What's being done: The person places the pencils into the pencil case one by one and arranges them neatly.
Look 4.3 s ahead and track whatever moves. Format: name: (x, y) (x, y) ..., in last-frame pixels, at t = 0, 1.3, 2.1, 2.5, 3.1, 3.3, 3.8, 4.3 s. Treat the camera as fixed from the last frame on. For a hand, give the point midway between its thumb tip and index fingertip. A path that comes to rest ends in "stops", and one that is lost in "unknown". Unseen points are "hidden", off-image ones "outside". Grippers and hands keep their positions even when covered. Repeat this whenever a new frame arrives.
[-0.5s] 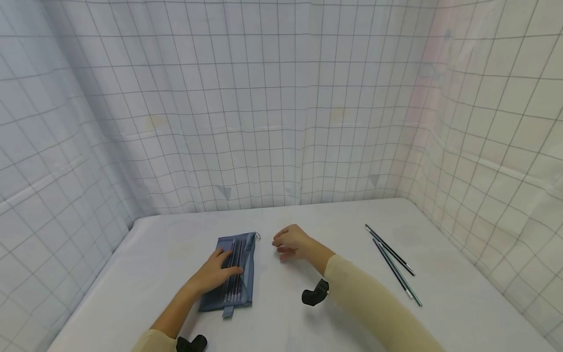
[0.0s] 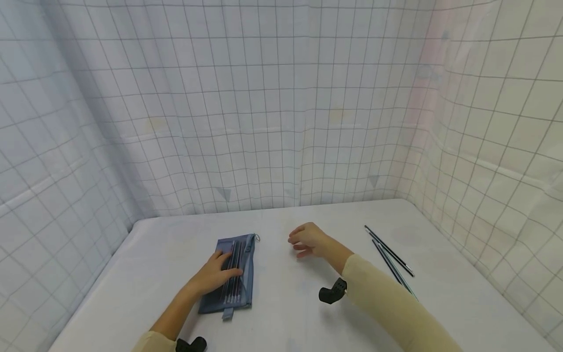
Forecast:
black pencil with white tip: (390, 267) (390, 267) (390, 267) (390, 267) (389, 269) (389, 266) (383, 258) (372, 254)
right hand: (280, 238) (331, 233) (364, 237) (368, 243) (365, 247) (364, 246) (359, 238) (350, 234)

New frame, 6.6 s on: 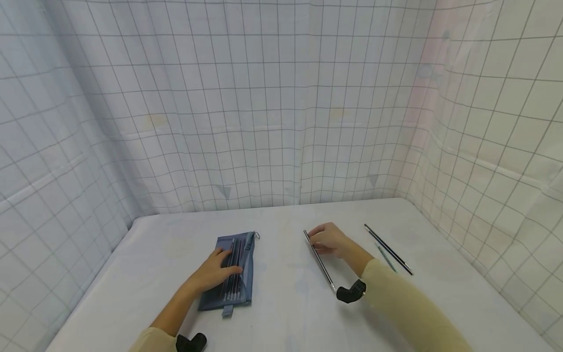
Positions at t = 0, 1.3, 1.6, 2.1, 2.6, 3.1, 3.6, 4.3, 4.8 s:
black pencil with white tip: (319, 261) (274, 264) (267, 265) (256, 267) (250, 269) hidden hidden hidden hidden
right hand: (300, 239) (261, 242) (254, 243) (244, 243) (242, 247) (239, 247) (245, 244) (259, 239) (277, 235)

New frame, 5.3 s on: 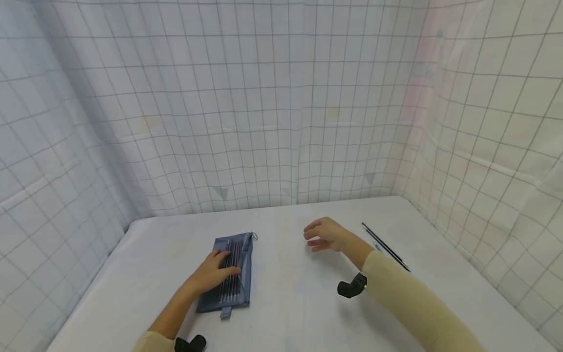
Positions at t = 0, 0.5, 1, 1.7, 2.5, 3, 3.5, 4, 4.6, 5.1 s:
green pencil: (378, 247) (378, 247) (378, 247) (378, 247) (378, 247) (399, 275) (389, 260) (377, 258) (347, 255) (334, 251)
right hand: (296, 233) (317, 232) (337, 234) (365, 240) (370, 250) (370, 250) (365, 239) (352, 236) (329, 235) (316, 233)

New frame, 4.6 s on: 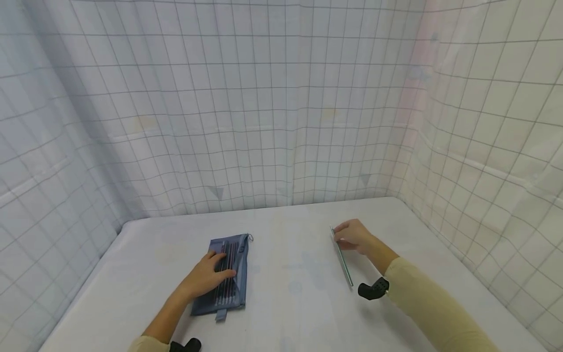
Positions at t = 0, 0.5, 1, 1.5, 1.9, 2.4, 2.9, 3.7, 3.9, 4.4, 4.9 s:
green pencil: (342, 259) (329, 256) (310, 258) (285, 260) (269, 263) (253, 268) (243, 270) hidden hidden hidden hidden
right hand: (325, 236) (312, 234) (293, 233) (272, 237) (256, 240) (241, 247) (235, 248) (234, 247) (234, 247) (241, 244) (257, 238)

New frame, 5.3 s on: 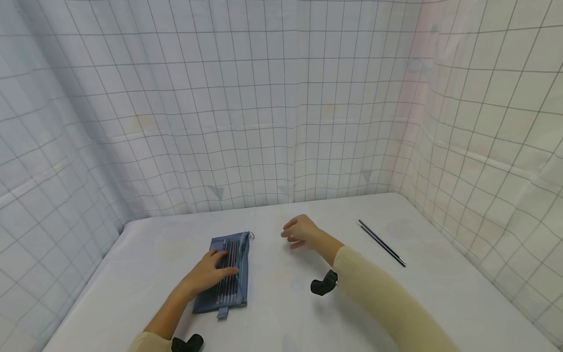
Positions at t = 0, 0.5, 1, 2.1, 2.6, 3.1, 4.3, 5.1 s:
dark blue pencil: (383, 246) (383, 246) (383, 246) (383, 246) (383, 246) (381, 246) (370, 243) (352, 242)
right hand: (273, 232) (292, 229) (310, 226) (352, 223) (359, 229) (358, 234) (350, 225) (334, 225)

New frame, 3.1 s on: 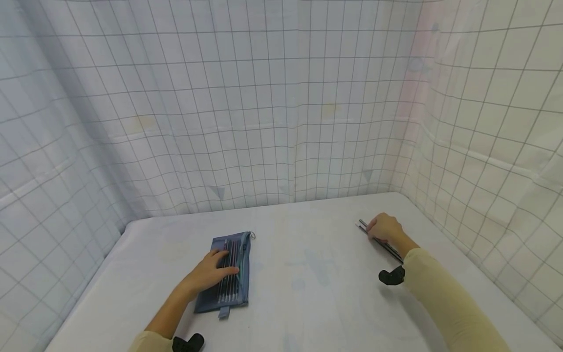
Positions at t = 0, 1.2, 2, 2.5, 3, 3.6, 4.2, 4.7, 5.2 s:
dark blue pencil: (382, 245) (371, 243) (353, 241) (342, 243) (330, 245) (308, 250) (282, 253) (263, 262) (253, 268)
right hand: (359, 234) (351, 225) (334, 225) (323, 227) (312, 230) (292, 234) (267, 237) (248, 246) (241, 247)

